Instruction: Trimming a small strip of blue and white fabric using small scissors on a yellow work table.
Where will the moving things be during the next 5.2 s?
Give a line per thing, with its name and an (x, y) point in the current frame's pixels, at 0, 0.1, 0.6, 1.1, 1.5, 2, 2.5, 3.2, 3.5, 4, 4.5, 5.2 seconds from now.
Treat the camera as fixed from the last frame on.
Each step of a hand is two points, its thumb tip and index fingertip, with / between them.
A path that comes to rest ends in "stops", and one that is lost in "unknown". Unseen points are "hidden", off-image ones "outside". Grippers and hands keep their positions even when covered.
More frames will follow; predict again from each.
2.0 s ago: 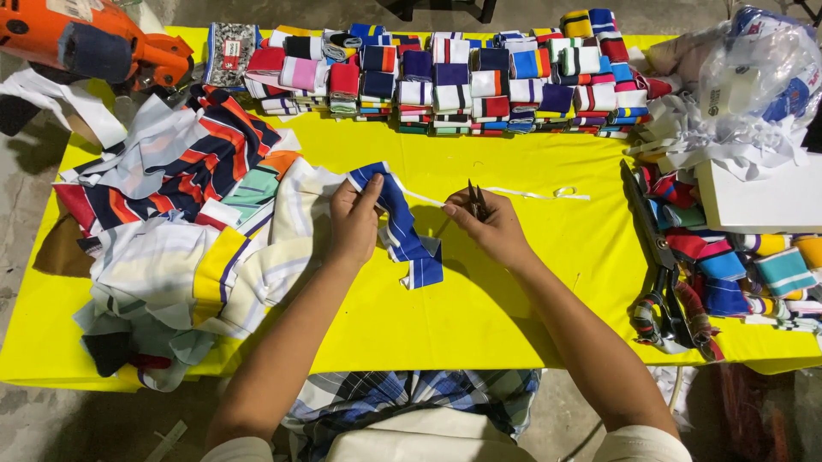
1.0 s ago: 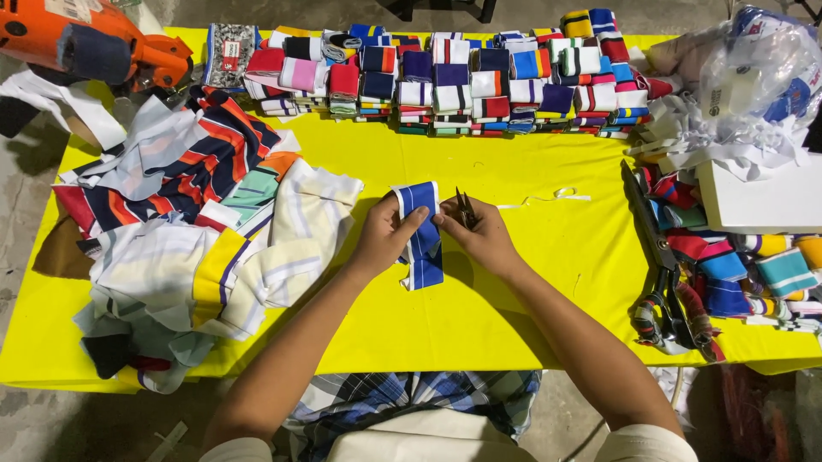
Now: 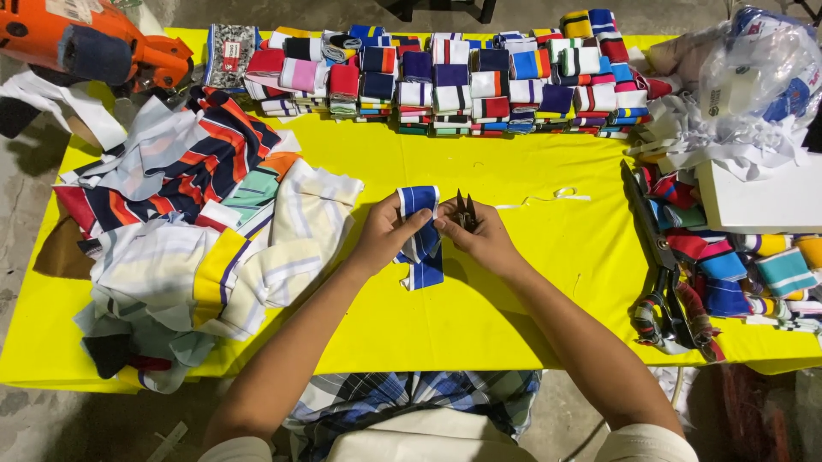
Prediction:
blue and white fabric strip: (421, 235) (421, 235) (423, 231) (434, 230) (426, 238) (419, 243) (419, 238) (422, 242) (417, 234) (412, 231) (419, 234) (403, 224)
small black thread snips: (465, 212) (465, 212) (466, 210) (486, 193) (474, 200) (455, 213) (458, 209) (455, 219) (456, 216) (458, 216) (458, 215) (462, 195)
left hand: (424, 213)/(425, 202) (422, 211)/(421, 199) (418, 199)/(423, 183) (416, 189)/(443, 224) (425, 201)/(421, 228) (428, 203)/(404, 234) (420, 198)/(415, 225) (427, 208)/(418, 235) (409, 196)/(411, 222) (405, 201)/(411, 194) (420, 211)/(421, 195) (394, 187)/(399, 177)
right hand: (438, 221)/(434, 218) (438, 224)/(434, 221) (438, 226)/(432, 222) (458, 205)/(451, 188) (446, 213)/(438, 196) (429, 229)/(427, 223) (433, 215)/(433, 222) (432, 225)/(427, 223) (434, 223)/(426, 224) (433, 222)/(427, 223) (429, 225)/(428, 226) (470, 196)/(452, 199)

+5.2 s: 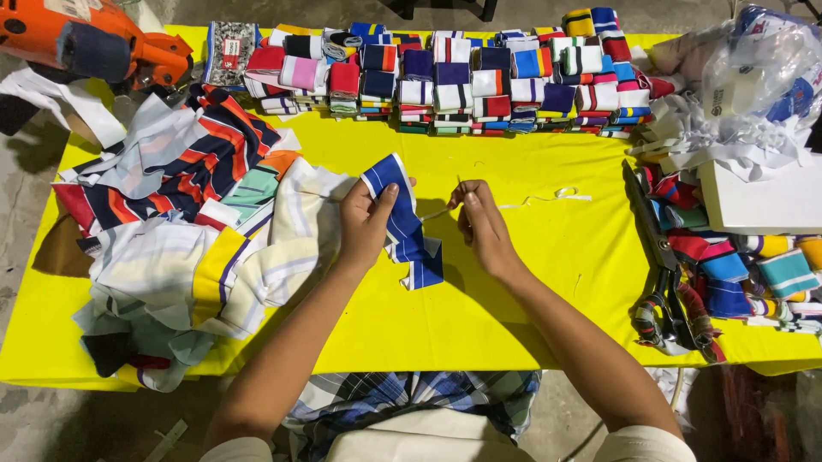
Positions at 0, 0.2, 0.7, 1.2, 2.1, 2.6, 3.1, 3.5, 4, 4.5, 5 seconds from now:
blue and white fabric strip: (403, 223) (405, 221) (423, 233) (424, 236) (413, 234) (419, 237) (418, 240) (418, 240) (424, 243) (421, 240) (418, 237)
small black thread snips: (462, 195) (441, 210) (463, 204) (470, 202) (457, 209) (450, 208) (441, 217) (447, 216) (444, 217) (450, 212) (457, 208)
left hand: (394, 186)/(399, 177) (396, 193)/(391, 178) (429, 215)/(431, 196) (434, 214)/(424, 237) (417, 200)/(414, 199) (430, 221)/(431, 202) (420, 203)/(422, 219) (425, 202)/(434, 202) (432, 211)/(439, 210) (429, 210)/(432, 209) (427, 200)/(424, 206)
right hand: (471, 196)/(452, 198) (451, 211)/(434, 213) (434, 210)/(434, 208) (443, 207)/(442, 207) (431, 215)/(430, 213) (435, 213)/(432, 213) (428, 228)/(427, 234) (432, 227)/(433, 235) (433, 234)/(437, 244) (436, 226)/(441, 233) (437, 216)/(436, 220)

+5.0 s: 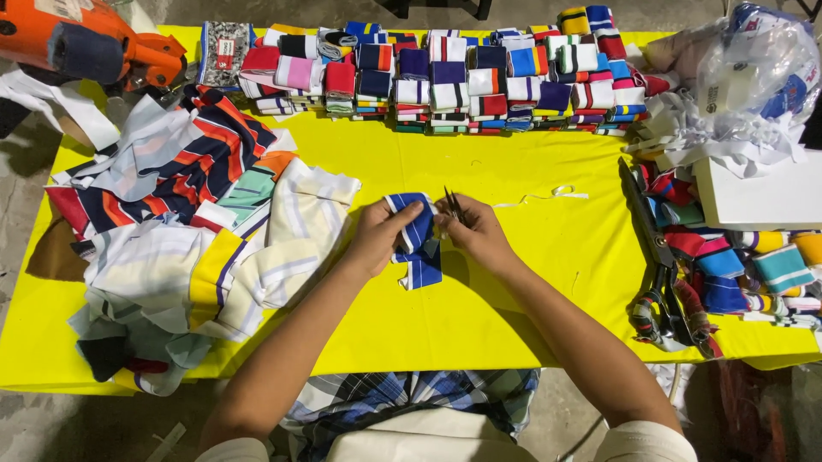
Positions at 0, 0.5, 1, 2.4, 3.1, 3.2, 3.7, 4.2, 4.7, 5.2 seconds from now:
small black thread snips: (455, 208) (447, 210) (434, 223) (441, 224) (444, 226) stops
left hand: (424, 200)/(422, 206) (400, 189)/(394, 178) (412, 207)/(403, 192) (426, 215)/(414, 197) (430, 221)/(420, 198) (429, 220)/(418, 199) (431, 223)/(422, 200) (432, 226)/(424, 201) stops
right hand: (435, 216)/(434, 220) (456, 205)/(430, 210) (441, 212)/(420, 223) stops

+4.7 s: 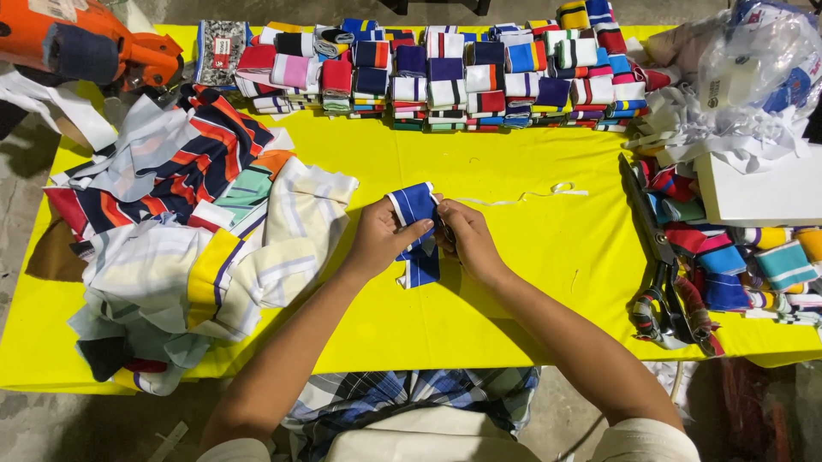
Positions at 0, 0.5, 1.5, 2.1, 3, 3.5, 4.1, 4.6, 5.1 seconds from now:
blue and white fabric strip: (417, 235) (418, 234) (420, 233) (421, 233) (422, 233) (423, 233) (408, 220) (421, 241) (404, 226)
small black thread snips: (443, 227) (445, 226) (447, 227) (447, 227) (449, 228) (449, 228) (502, 188) (451, 213) (445, 202)
left hand: (432, 224)/(425, 200) (433, 228)/(426, 203) (435, 234)/(432, 206) (437, 234)/(433, 207) (434, 238)/(430, 212) (437, 239)/(435, 212) (426, 222)/(413, 190) (432, 203)/(426, 235) (381, 190)/(386, 201)
right hand: (440, 208)/(437, 226) (441, 207)/(439, 227) (443, 206)/(444, 228) (446, 206)/(446, 226) (447, 206)/(445, 226) (444, 205)/(446, 228) (478, 182)/(477, 189) (429, 220)/(430, 228) (456, 200)/(437, 204)

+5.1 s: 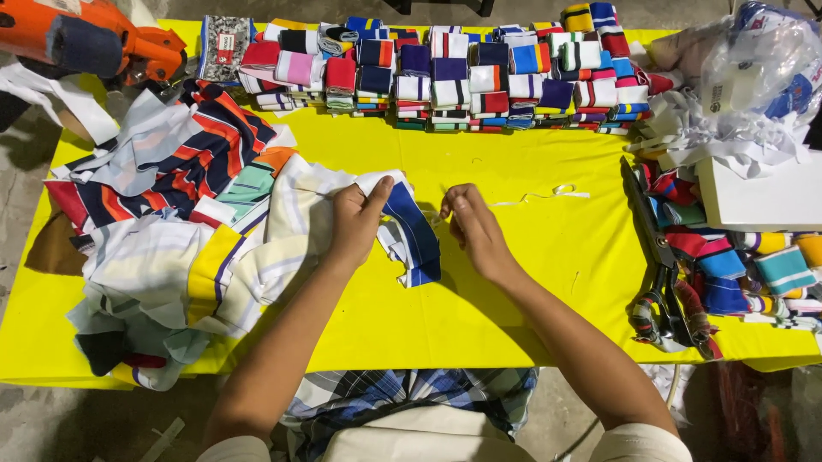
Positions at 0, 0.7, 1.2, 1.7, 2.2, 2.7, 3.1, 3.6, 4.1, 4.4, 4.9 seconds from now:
small black thread snips: (448, 201) (427, 212) (433, 225) (438, 227) stops
left hand: (385, 188)/(389, 199) (388, 193)/(398, 197) (417, 203)/(412, 196) (420, 205)/(411, 193) stops
right hand: (460, 199)/(441, 203) (440, 215)/(422, 227) (437, 216)/(421, 228) (439, 215)/(427, 231) stops

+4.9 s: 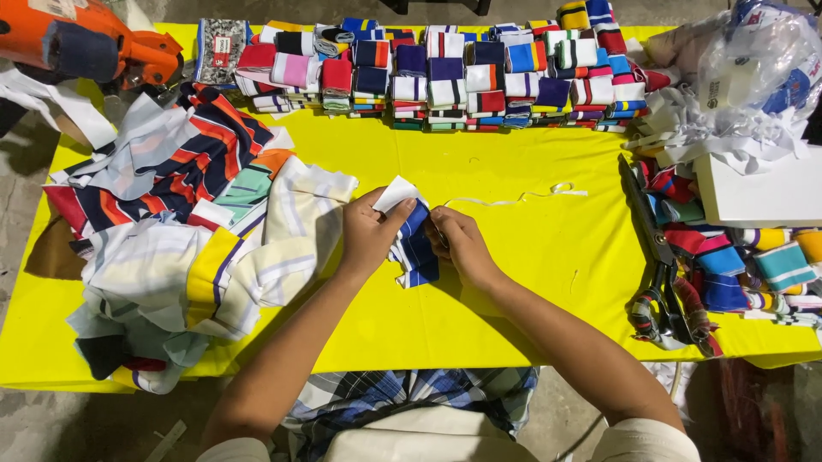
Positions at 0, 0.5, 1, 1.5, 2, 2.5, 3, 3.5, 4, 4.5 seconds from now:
small black thread snips: (437, 231) (438, 231) (438, 230) (437, 229) (436, 229) (436, 229) (435, 230) (434, 229) (434, 227) (448, 209)
left hand: (413, 201)/(403, 190) (414, 201)/(404, 190) (419, 205)/(410, 195) (420, 205)/(410, 196) (421, 209)/(413, 196) (417, 211)/(412, 194) (414, 213)/(410, 194) (416, 213)/(410, 194) (413, 211)/(410, 194) (416, 205)/(422, 198)
right hand: (434, 217)/(426, 236) (435, 215)/(424, 234) (435, 215)/(429, 237) (434, 217)/(428, 237) (434, 219)/(428, 237) (433, 221)/(428, 237) (433, 221)/(427, 239) (433, 220)/(432, 240) (434, 219)/(430, 236) (427, 216)/(426, 209)

